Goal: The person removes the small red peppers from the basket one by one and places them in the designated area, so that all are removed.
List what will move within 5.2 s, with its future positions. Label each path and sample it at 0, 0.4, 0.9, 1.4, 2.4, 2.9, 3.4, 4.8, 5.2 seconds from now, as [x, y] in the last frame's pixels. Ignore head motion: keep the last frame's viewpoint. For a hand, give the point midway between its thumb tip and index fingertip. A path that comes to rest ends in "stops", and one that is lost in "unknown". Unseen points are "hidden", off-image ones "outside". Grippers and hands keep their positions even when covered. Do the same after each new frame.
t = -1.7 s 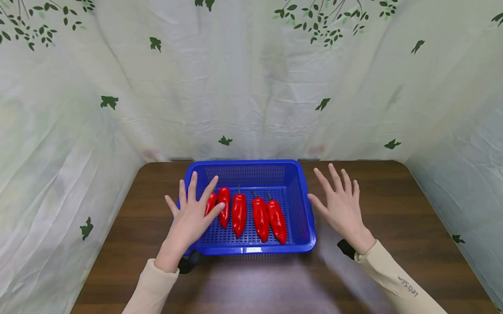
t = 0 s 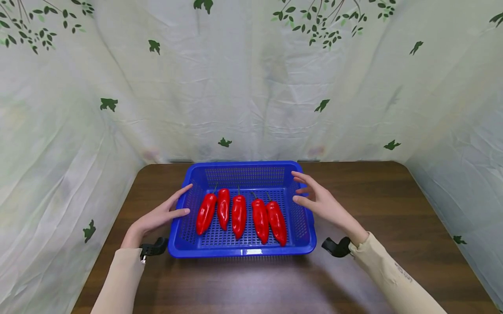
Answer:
small red pepper: [277, 222] [277, 222] [277, 222] [277, 222] [277, 222] [277, 225] [271, 225] [267, 213] [269, 207]
right hand: [285, 185] [279, 186] [270, 188] [265, 190] [259, 202] [258, 210] [257, 208] [255, 196] [258, 189]

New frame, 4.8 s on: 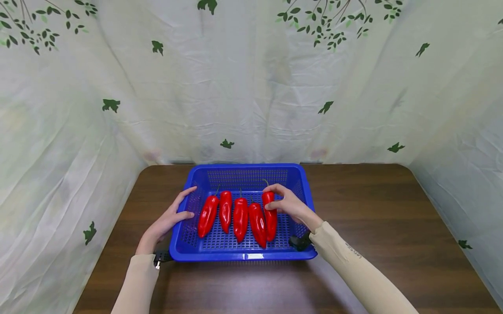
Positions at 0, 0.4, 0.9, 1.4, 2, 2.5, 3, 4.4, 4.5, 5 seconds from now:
small red pepper: [270, 216] [272, 211] [276, 207] [285, 203] [296, 199] [305, 195] [314, 193] [327, 203] [327, 204] [324, 207]
right hand: [257, 199] [260, 192] [265, 188] [274, 184] [288, 179] [298, 176] [306, 175] [321, 185] [321, 186] [316, 190]

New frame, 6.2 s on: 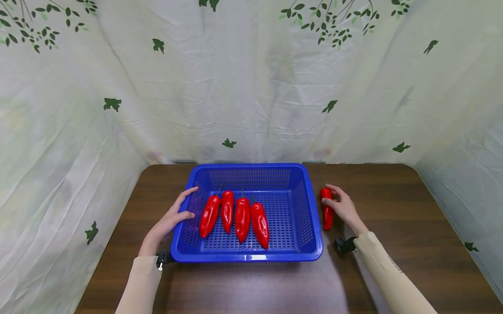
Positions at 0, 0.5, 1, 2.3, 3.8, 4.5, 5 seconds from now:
right hand: [318, 191] [318, 191] [314, 193] [324, 195] [310, 177] [289, 180] [275, 185]

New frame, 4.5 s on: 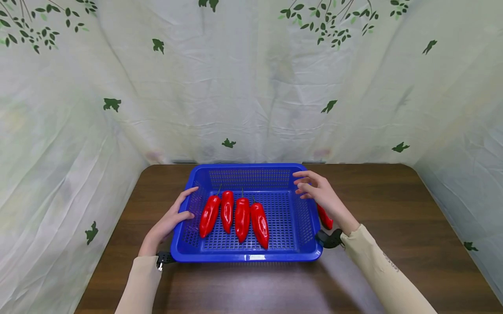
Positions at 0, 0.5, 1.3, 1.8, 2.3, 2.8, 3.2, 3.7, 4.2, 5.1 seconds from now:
small red pepper: [259, 225] [259, 225] [259, 225] [259, 225] [259, 225] [259, 227] [259, 225] [258, 216] [258, 211] [269, 206]
right hand: [289, 180] [275, 185] [257, 194] [251, 200] [247, 207] [245, 214] [245, 211] [245, 203] [246, 198] [257, 190]

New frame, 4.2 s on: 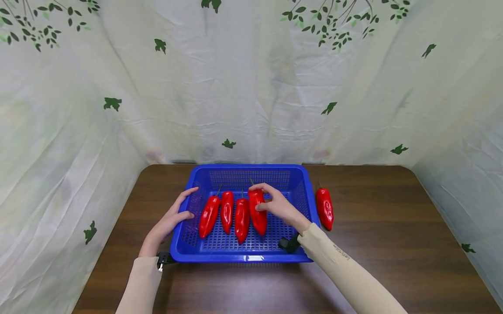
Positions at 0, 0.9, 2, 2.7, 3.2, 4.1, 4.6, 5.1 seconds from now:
small red pepper: [258, 212] [269, 206] [290, 200] [303, 198] [314, 197] [331, 200] [339, 201] [341, 204]
right hand: [246, 198] [257, 191] [280, 184] [294, 182] [305, 181] [322, 182] [330, 185] [333, 187]

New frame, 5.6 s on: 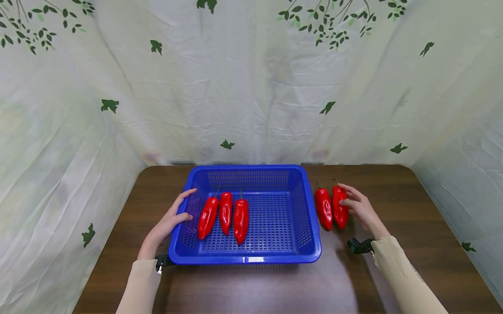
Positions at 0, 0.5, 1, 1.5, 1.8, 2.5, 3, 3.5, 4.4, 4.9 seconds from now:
right hand: [333, 191] [332, 194] [329, 195] [334, 192] [333, 188] [318, 178] [302, 177] [281, 180] [255, 189] [246, 193]

